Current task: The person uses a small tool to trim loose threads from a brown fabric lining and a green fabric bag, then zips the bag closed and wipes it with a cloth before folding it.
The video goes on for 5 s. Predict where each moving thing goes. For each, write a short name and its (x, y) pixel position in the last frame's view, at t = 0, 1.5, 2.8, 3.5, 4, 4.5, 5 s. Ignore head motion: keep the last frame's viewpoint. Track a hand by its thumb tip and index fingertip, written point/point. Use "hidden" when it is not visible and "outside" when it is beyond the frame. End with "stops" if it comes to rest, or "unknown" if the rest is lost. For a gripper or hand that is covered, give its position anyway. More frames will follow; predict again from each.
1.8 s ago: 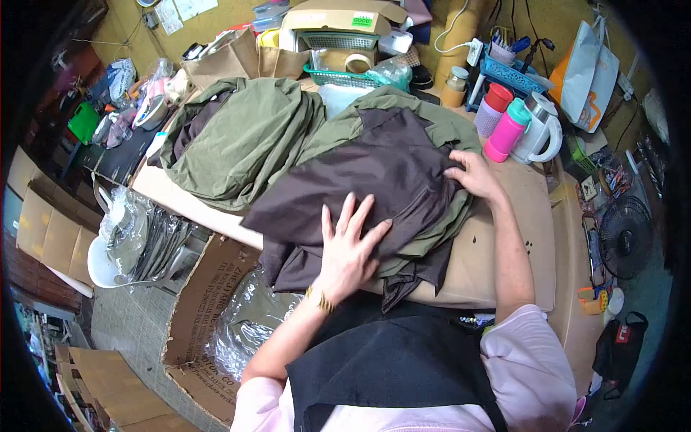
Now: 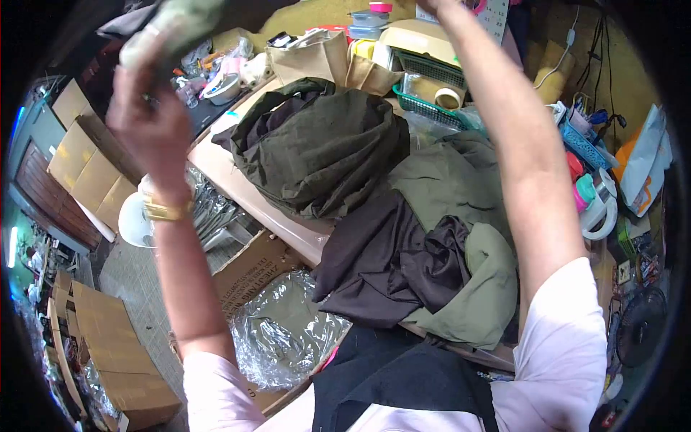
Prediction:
green fabric bag with brown lining: (200, 19) (323, 148) stops
green fabric bag with brown lining: (432, 270) (447, 209) (420, 243) (431, 281) (394, 244) (415, 237) (209, 21)
left hand: (186, 91)/(201, 49) (382, 214)/(379, 197) (364, 244)/(347, 189) (431, 212)/(435, 188) (318, 218)/(335, 178) (337, 271)/(323, 230) (135, 48)/(136, 27)
right hand: outside (508, 193)/(508, 154) (494, 192)/(476, 165) (435, 248)/(435, 210) (521, 171)/(512, 149) (518, 271)/(498, 146) outside

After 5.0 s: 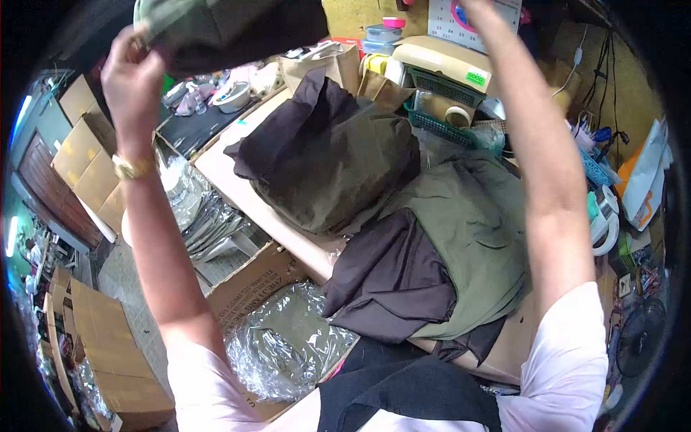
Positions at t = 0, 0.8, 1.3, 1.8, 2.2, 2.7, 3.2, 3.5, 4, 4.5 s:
green fabric bag with brown lining: (232, 27) (331, 145) (331, 145) (331, 145) (331, 145) (331, 145) (331, 145) hidden hidden hidden
bunch of green bags with brown linings: (432, 254) (466, 254) (504, 260) (495, 255) (486, 266) (526, 225) (275, 43) (328, 146) (337, 154) (329, 156)
left hand: (156, 48)/(157, 25) (421, 316)/(417, 296) (423, 183)/(410, 170) (444, 182)/(447, 175) (479, 204)/(467, 191) (391, 153)/(390, 125) (213, 79)/(213, 63) (309, 198)/(317, 179) (314, 151)/(301, 136) (373, 168)/(365, 165)
right hand: outside (538, 213)/(553, 206) (549, 246)/(547, 234) (527, 266)/(528, 255) (528, 260)/(542, 241) (604, 137)/(598, 100) (417, 24)/(414, 3) (408, 140)/(395, 118) (475, 180)/(471, 170) (528, 235)/(529, 226)

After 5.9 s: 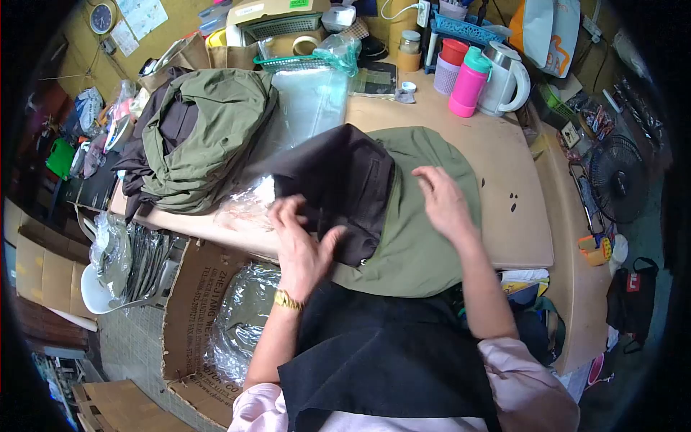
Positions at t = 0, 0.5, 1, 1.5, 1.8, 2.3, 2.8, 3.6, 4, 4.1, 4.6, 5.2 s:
green fabric bag with brown lining: (378, 205) (380, 197) (391, 214) (393, 226) (397, 226) (398, 231) (403, 233) (434, 226) (436, 223) (435, 223) (439, 228) (440, 225)
small black thread snips: hidden (434, 169) (394, 166) (336, 165) (322, 185) (337, 197) (332, 224) (394, 203) (387, 191) (371, 206) (357, 214) (354, 215)
left hand: (336, 226)/(297, 190) (328, 232)/(311, 235) (300, 197)/(293, 203) (297, 186)/(270, 172) (304, 221)/(279, 190) (304, 230)/(292, 200) (292, 222)/(296, 213) (341, 210)/(332, 187) (325, 198)/(333, 199) (326, 199)/(334, 204) (335, 203)/(342, 211) (336, 207)/(336, 213)
right hand: (421, 183)/(418, 170) (432, 174)/(427, 160) (363, 182)/(365, 156) (324, 166)/(328, 151) (308, 197)/(313, 193) (319, 211)/(321, 203) (312, 223)/(320, 219) (367, 193)/(379, 194) (374, 207)/(381, 179) (372, 215)/(373, 189) (364, 216)/(363, 205) (368, 217)/(366, 204)

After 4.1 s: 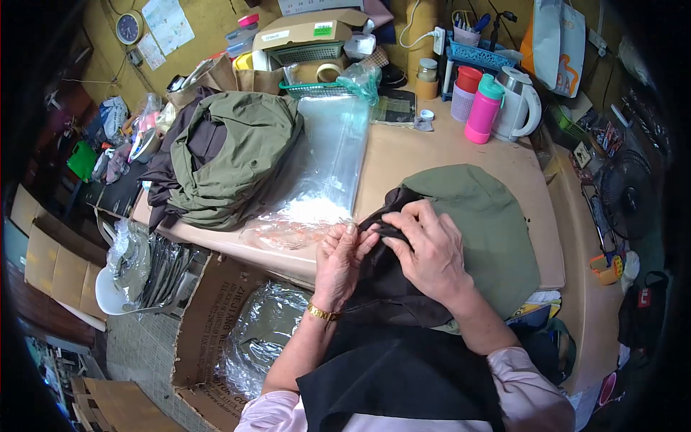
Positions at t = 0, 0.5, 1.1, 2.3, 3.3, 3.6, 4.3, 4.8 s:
green fabric bag with brown lining: (448, 246) (452, 250) (453, 247) (428, 217) (419, 216) (410, 218) stops
small black thread snips: (391, 230) (378, 236) (375, 237) (411, 178) (393, 211) (396, 210) (342, 248) (355, 246)
right hand: (391, 238)/(393, 215) (384, 239)/(384, 229) (387, 239)/(387, 228) (405, 175)/(410, 173) (397, 207)/(386, 194) (400, 213)/(381, 198) (336, 256)/(337, 248) (347, 243)/(352, 239)

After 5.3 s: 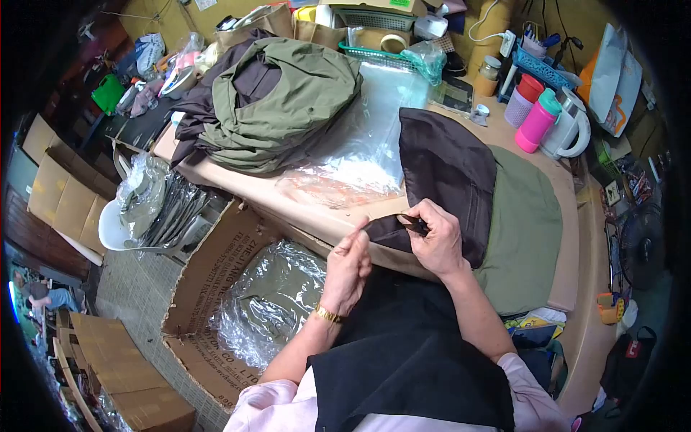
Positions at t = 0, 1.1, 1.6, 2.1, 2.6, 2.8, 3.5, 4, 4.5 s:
green fabric bag with brown lining: (475, 208) (476, 210) (466, 205) (471, 210) (474, 210) (473, 209) (469, 213) (462, 212) (459, 213)
small black thread snips: (413, 225) (377, 228) (422, 229) (421, 233) (395, 217) (397, 223) (390, 230) (368, 239) (361, 240)
left hand: (367, 236)/(371, 227) (357, 227)/(367, 233) (299, 227)/(321, 229) (280, 231)/(282, 234) (327, 239)/(335, 253) (309, 235)/(320, 241) (354, 237)/(356, 241) (351, 235)/(353, 244) (348, 238)/(344, 247)
right hand: (407, 217)/(413, 214) (391, 235)/(391, 229) (412, 230)/(419, 212) (418, 235)/(420, 223) (398, 218)/(402, 211) (395, 220)/(401, 214) (383, 233)/(389, 222) (370, 243)/(376, 233) (366, 243)/(374, 233)

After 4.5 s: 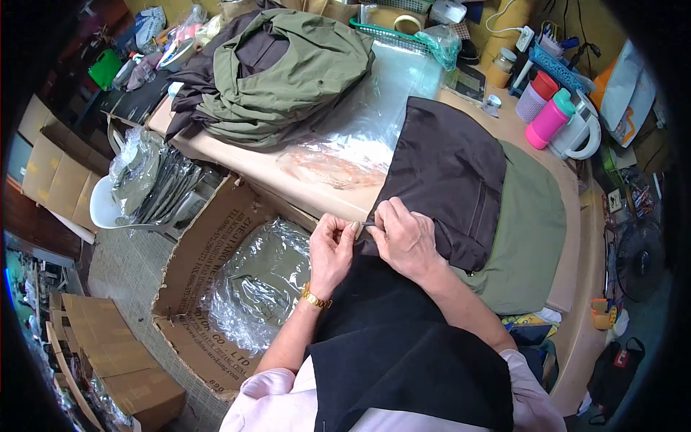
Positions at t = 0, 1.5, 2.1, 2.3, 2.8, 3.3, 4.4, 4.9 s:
green fabric bag with brown lining: (473, 203) (469, 202) (472, 202) (468, 201) (467, 232) (473, 239) (443, 181) (424, 195)
small black thread snips: (369, 225) (394, 200) (402, 240) (407, 282) (449, 167) (424, 173) (451, 40) (454, 104)
left hand: (354, 221)/(349, 231) (367, 239)/(357, 246) (363, 231)/(375, 239) (370, 250)/(374, 234) (349, 240)/(355, 234) (381, 166)/(364, 140) (304, 223)/(317, 220) (322, 232)/(341, 225)
right hand: (374, 228)/(384, 218) (388, 205)/(398, 187) (395, 244)/(403, 233) (403, 282)/(399, 270) (435, 170)/(436, 158) (408, 174)/(414, 165) (442, 39)/(442, 41) (447, 104)/(458, 103)

